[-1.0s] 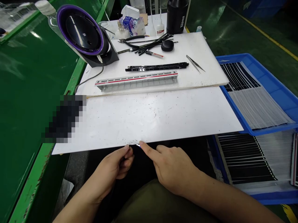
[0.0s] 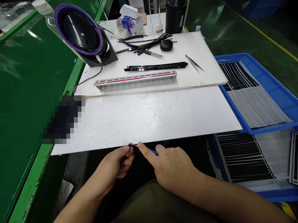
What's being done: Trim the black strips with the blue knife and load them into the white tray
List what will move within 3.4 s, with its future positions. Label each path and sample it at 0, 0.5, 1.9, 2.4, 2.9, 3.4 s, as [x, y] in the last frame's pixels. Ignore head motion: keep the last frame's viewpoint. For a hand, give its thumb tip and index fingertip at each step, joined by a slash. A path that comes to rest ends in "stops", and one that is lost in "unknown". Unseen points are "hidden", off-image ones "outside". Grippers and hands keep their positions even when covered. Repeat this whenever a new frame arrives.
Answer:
blue utility knife: [153, 152] [139, 145] [144, 147] [180, 112] [168, 116] [159, 121]
thin black strip: [130, 147] [132, 147] [124, 155] [84, 169] [98, 161] [111, 153]
left hand: [130, 147]/[128, 158] [131, 145]/[128, 160] [127, 150]/[128, 166] [88, 147]/[114, 149] unknown
right hand: [159, 161]/[140, 144] [158, 154]/[141, 143] [162, 160]/[145, 143] [180, 118]/[178, 100] [170, 122]/[162, 107] [148, 139]/[137, 127]

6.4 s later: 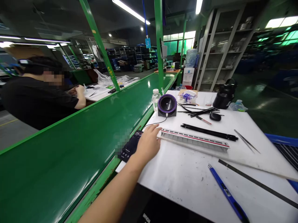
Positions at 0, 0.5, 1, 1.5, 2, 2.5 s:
thin black strip: [257, 183] [216, 140] [196, 136] [196, 136] [196, 136] [194, 134]

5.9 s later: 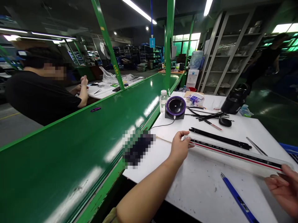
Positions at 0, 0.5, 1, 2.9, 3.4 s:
thin black strip: [230, 152] [227, 149] [226, 152] [252, 164] [219, 156]
white tray-like train shell with red stripe: [230, 156] [227, 153] [225, 155] [213, 139] [218, 136]
left hand: [190, 136]/[190, 133] [189, 137]/[188, 134] [189, 138]/[190, 135] [186, 135]/[183, 128] [210, 156]/[209, 141]

